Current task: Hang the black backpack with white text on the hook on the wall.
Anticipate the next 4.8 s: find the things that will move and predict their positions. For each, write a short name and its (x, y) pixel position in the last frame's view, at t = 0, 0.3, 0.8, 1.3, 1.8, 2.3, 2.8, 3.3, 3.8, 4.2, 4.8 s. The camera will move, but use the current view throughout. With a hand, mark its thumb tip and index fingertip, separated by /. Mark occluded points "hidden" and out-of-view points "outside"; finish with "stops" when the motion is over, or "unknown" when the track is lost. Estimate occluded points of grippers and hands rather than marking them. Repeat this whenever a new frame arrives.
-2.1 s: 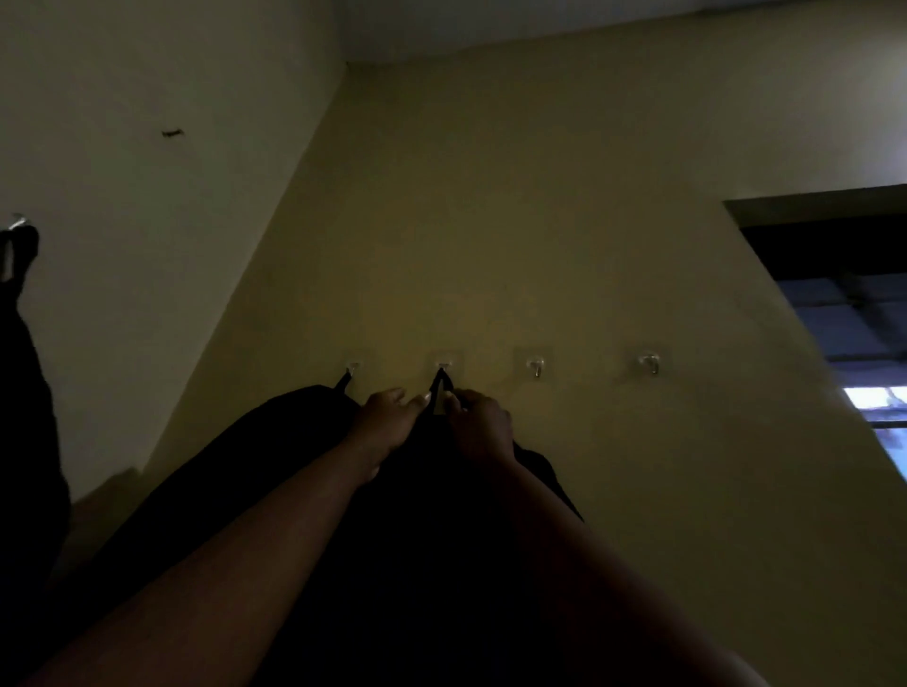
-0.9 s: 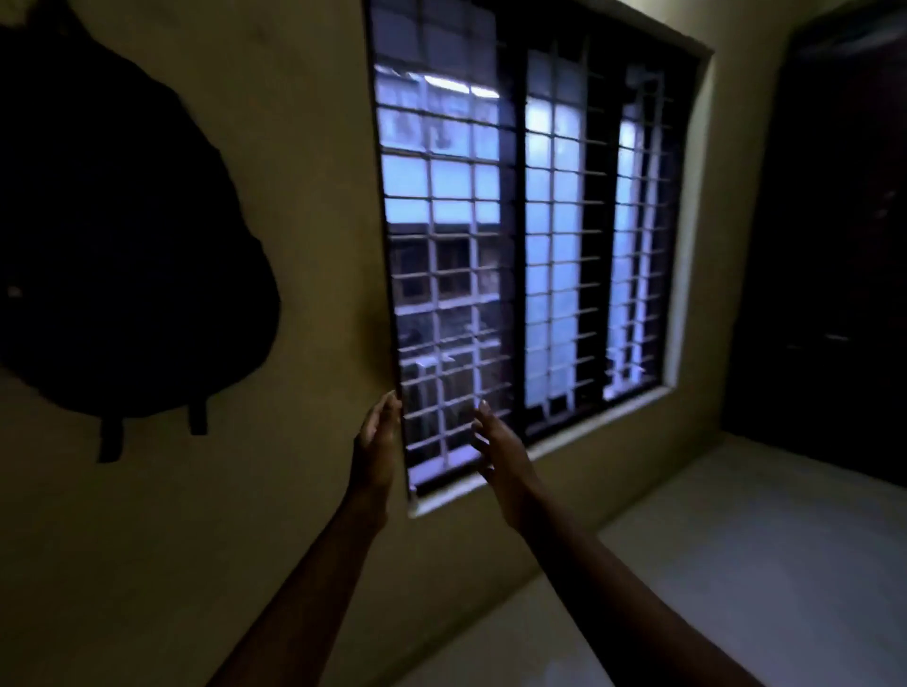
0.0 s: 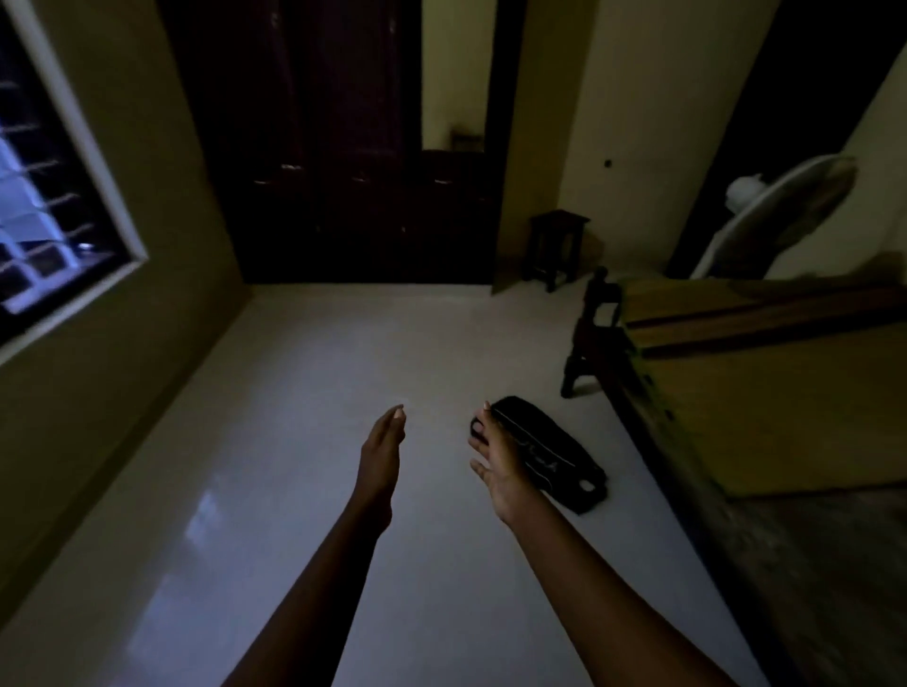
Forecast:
black backpack with white text: (550, 453) (550, 453) (550, 453) (530, 443) (527, 449) (496, 485) (504, 550) outside outside outside hidden
left hand: (403, 410)/(407, 404) (481, 363)/(483, 364) (525, 371)/(524, 379) (513, 453)/(509, 459) (511, 463)/(507, 468) (490, 466)/(491, 475) (501, 572)/(493, 581) outside outside unknown
right hand: (482, 405)/(478, 409) (539, 369)/(536, 384) (554, 380)/(557, 389) (526, 475)/(526, 462) (521, 465)/(518, 462) (487, 452)/(480, 456) (529, 574)/(481, 572) outside outside unknown

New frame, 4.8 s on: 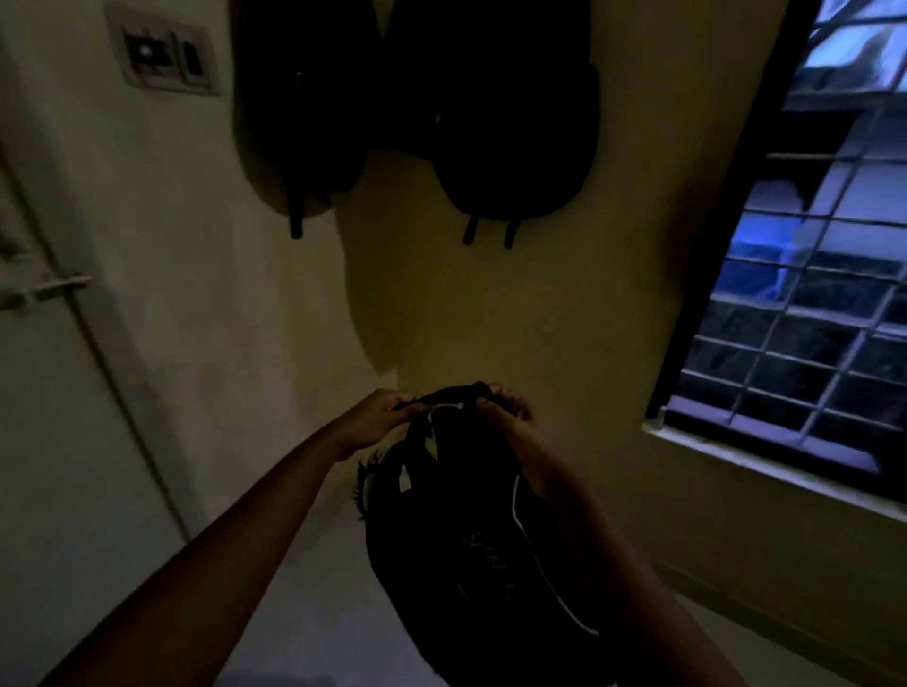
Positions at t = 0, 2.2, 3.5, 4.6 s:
black backpack with white text: (479, 552) outside (636, 112) (636, 112)
left hand: (426, 397)/(436, 414) outside outside/(601, 1) outside
right hand: (481, 400)/(475, 403) outside outside/(666, 6) outside

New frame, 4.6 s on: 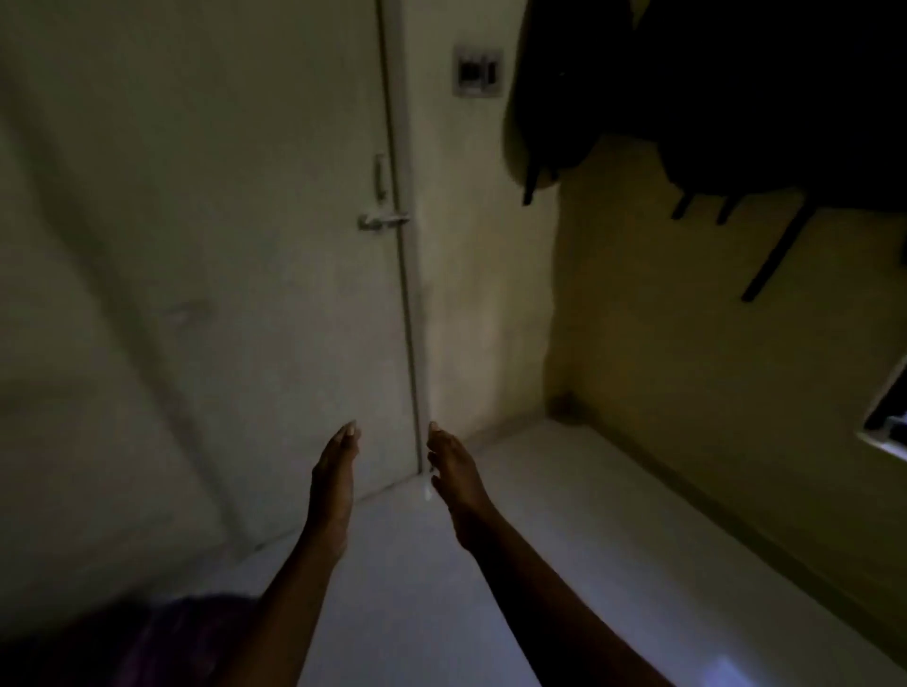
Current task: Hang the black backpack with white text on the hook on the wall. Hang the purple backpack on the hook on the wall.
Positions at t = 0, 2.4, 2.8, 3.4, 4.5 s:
purple backpack: (184, 644) outside outside outside (241, 549)
left hand: (344, 444)/(347, 431) outside outside outside (299, 387)/(304, 405)

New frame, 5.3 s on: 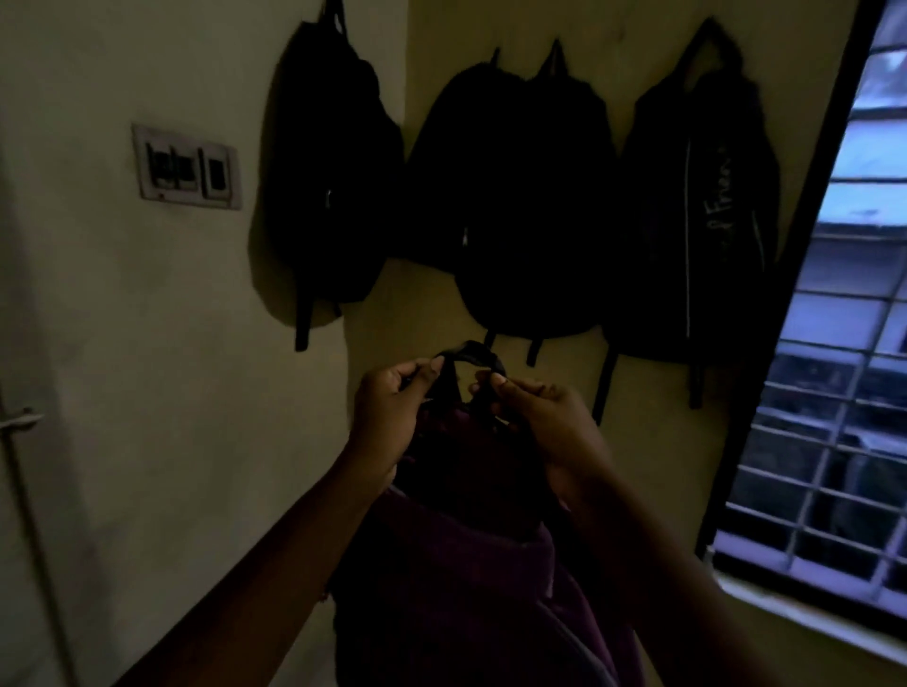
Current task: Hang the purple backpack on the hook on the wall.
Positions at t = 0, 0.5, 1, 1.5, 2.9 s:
purple backpack: (475, 559) (542, 315) (597, 195) (607, 149) (593, 182)
left hand: (437, 358)/(453, 363) (548, 191)/(557, 193) (603, 78)/(604, 80) (605, 20)/(600, 23) (586, 86)/(586, 83)
right hand: (491, 381)/(471, 387) (574, 198)/(570, 200) (631, 83)/(633, 81) (638, 23)/(640, 16) (615, 83)/(617, 81)

